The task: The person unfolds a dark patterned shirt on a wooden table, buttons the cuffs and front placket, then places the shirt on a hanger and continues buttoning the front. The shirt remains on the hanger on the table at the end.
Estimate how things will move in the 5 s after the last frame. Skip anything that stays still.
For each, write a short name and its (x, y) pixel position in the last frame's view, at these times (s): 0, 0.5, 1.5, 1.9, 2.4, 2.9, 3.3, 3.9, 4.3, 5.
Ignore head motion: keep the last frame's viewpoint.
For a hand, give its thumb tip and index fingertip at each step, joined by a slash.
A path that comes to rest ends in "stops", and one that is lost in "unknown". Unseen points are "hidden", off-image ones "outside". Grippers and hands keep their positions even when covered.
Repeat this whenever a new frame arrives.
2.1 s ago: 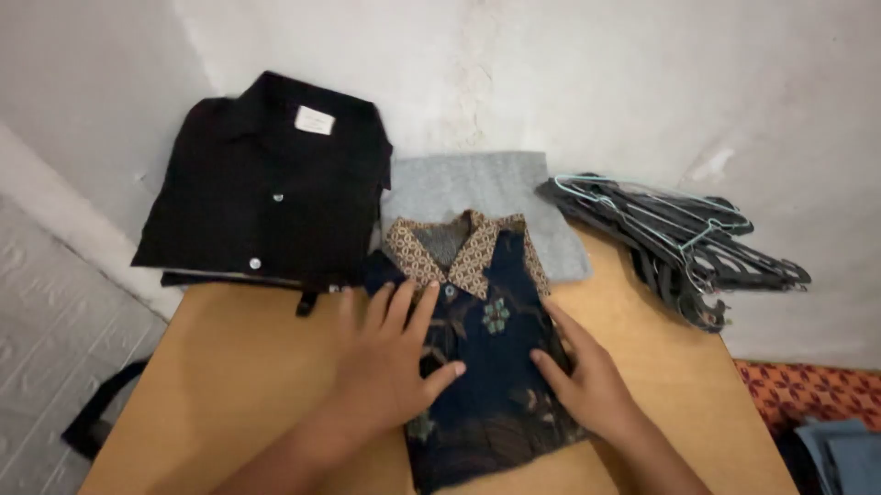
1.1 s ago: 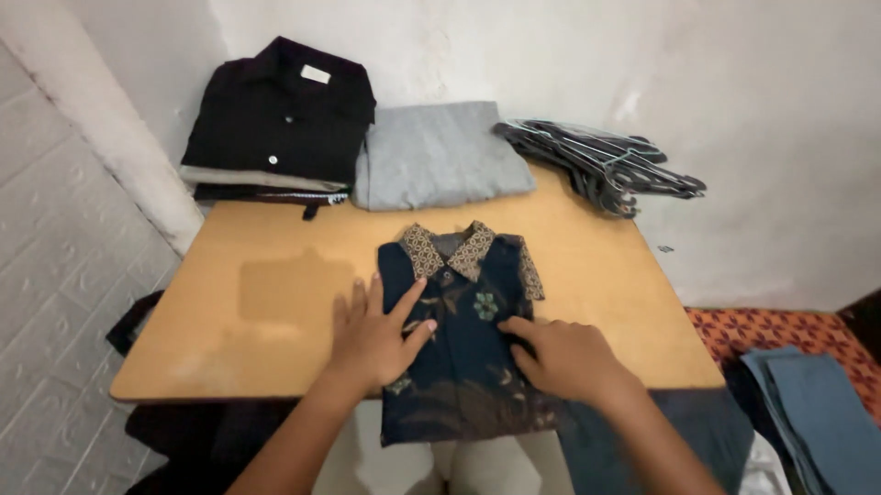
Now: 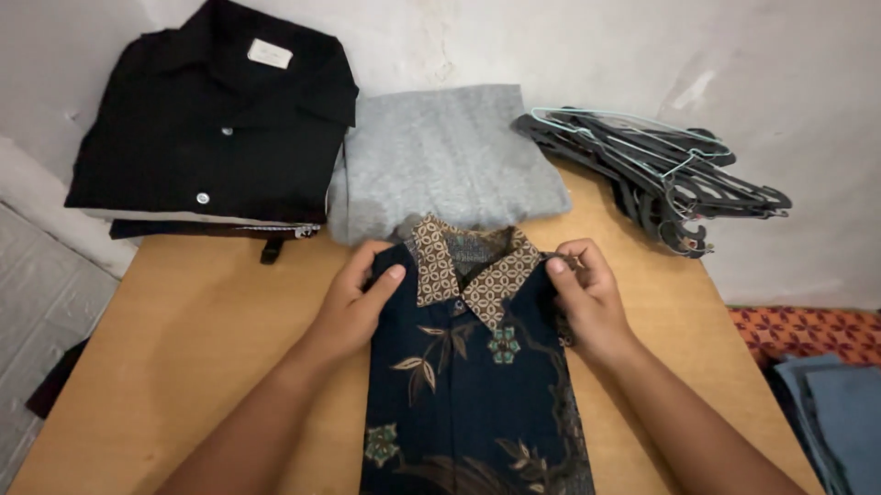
dark patterned batik shirt: (475, 371) (471, 383) (483, 452) outside outside outside outside outside outside outside
left hand: (401, 267)/(408, 254) (415, 296)/(425, 254) (433, 401)/(400, 344) outside/(411, 494) outside/(381, 486) outside outside outside outside outside
right hand: (553, 261)/(555, 259) (523, 288)/(530, 258) (508, 377)/(518, 371) (596, 492)/(603, 462) outside outside outside outside outside outside

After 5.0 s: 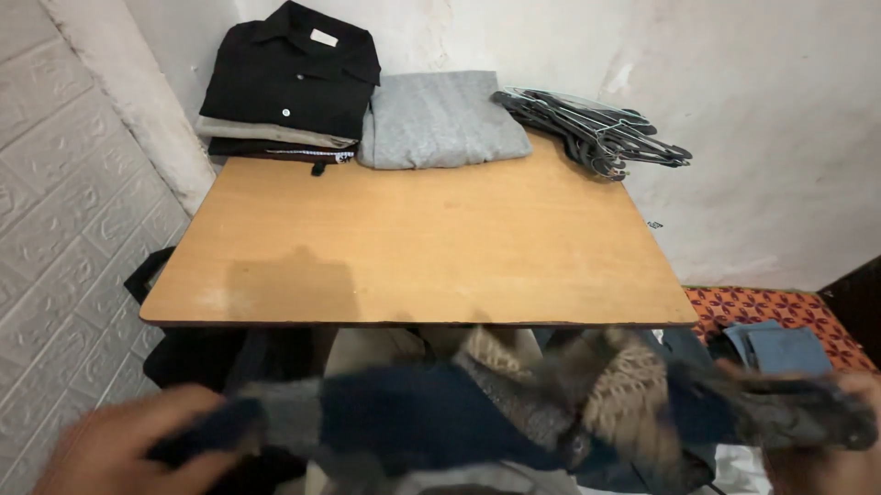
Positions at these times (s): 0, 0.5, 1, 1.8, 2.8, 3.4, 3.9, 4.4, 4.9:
dark patterned batik shirt: (509, 419) (478, 339) (478, 225) (488, 274) (490, 261) (524, 268) stops
left hand: (232, 450)/(239, 432) (146, 283)/(85, 293) unknown

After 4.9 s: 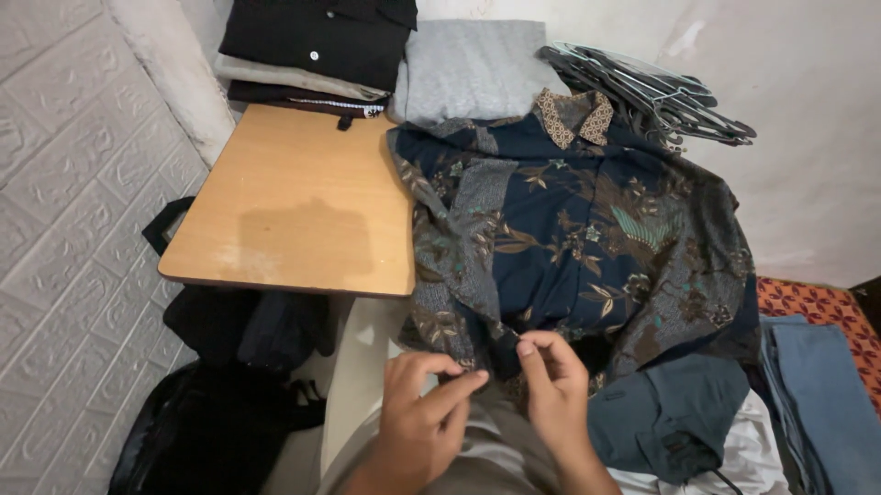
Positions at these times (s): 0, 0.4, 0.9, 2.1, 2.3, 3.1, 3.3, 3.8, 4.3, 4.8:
left hand: (455, 381)/(484, 373) (460, 392)/(472, 369) (495, 394)/(487, 376) (476, 376)/(455, 373) (476, 382)/(479, 375) (472, 373)/(474, 371) (473, 379)/(486, 359) (475, 387)/(477, 374) (478, 385)/(485, 381) (486, 387)/(492, 371)
right hand: (525, 344)/(517, 347) (518, 355)/(519, 337) (514, 357)/(509, 356) (488, 380)/(491, 367) (499, 376)/(505, 373) (484, 379)/(489, 359) (484, 381)/(487, 371) (487, 389)/(500, 382) (495, 388)/(501, 374) (497, 385)/(505, 383)

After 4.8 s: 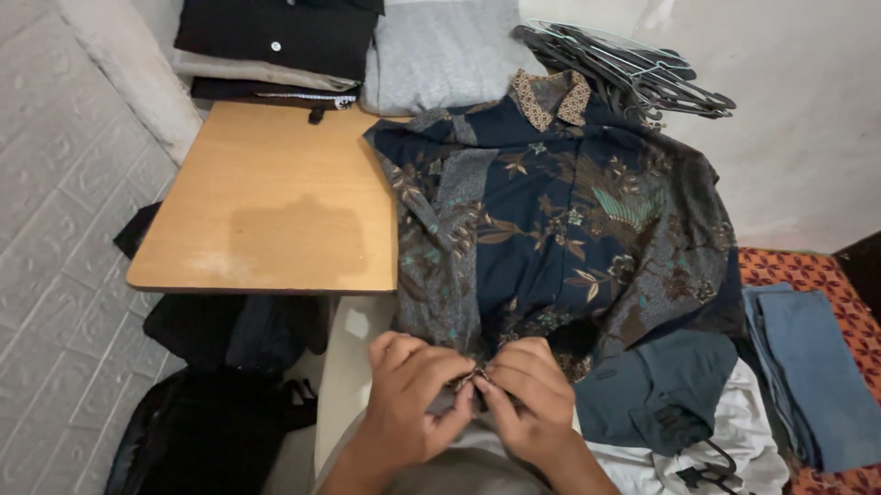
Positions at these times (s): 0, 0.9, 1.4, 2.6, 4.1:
left hand: (467, 383)/(472, 365) (466, 363)/(470, 353) (469, 371)/(474, 357) (298, 283)/(309, 274) (451, 388)/(445, 394)
right hand: (478, 380)/(487, 377) (481, 361)/(486, 359) (491, 365)/(489, 368) (548, 311)/(558, 272) (476, 390)/(464, 376)

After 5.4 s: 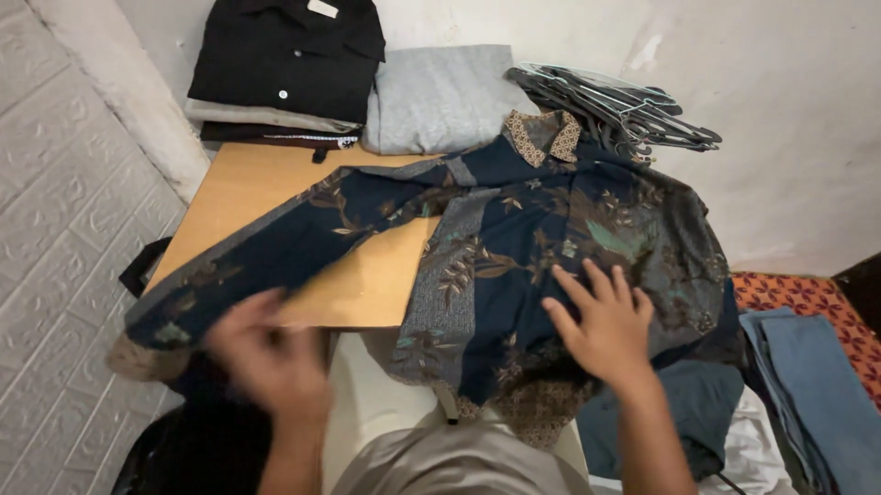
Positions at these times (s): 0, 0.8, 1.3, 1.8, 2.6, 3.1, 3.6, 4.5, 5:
dark patterned batik shirt: (537, 261) (428, 271) (386, 255) (349, 250) (355, 255) (344, 258) (351, 260) stops
left hand: (303, 326)/(279, 315) (359, 268)/(337, 235) (461, 290)/(465, 253) (410, 272)/(385, 238) (514, 424)/(516, 401) (527, 440)/(520, 388) (492, 391)/(492, 377) (482, 405)/(460, 354) (508, 450)/(493, 434)
right hand: (549, 305)/(554, 271) (561, 305)/(564, 273) (479, 285)/(477, 255) (655, 313)/(685, 277) (621, 293)/(610, 289) (636, 307)/(608, 289) (559, 349)/(528, 332) (530, 451)/(512, 418) (526, 422)/(524, 402)

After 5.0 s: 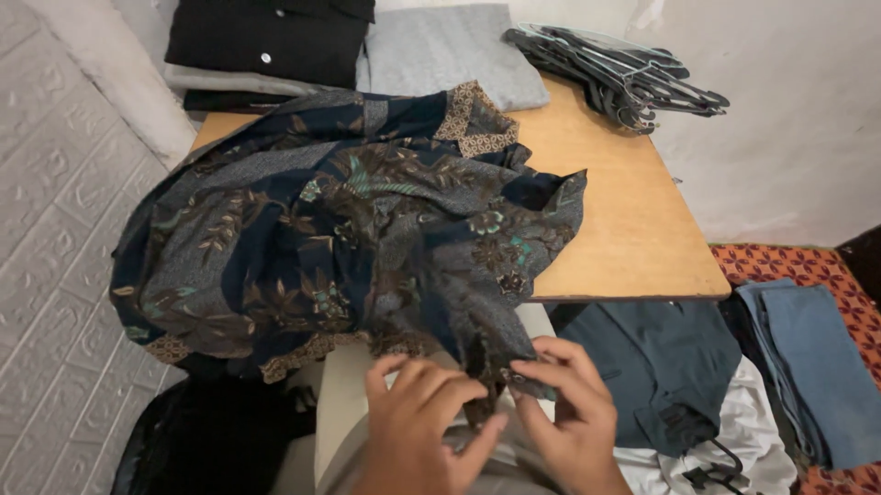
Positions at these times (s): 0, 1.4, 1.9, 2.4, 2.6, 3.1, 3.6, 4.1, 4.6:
left hand: (497, 412)/(482, 396) (477, 398)/(481, 389) (483, 405)/(492, 403) (504, 419)/(505, 406) (499, 417)/(503, 409) (493, 416)/(504, 416) (490, 413)/(493, 400) (487, 420)/(477, 425) (469, 401)/(473, 416)
right hand: (517, 385)/(515, 365) (505, 418)/(496, 409) (508, 401)/(512, 397) (517, 400)/(513, 397) (511, 410)/(509, 401) (519, 415)/(502, 397) (513, 417)/(496, 397) (505, 419)/(483, 401) (490, 409)/(476, 396)

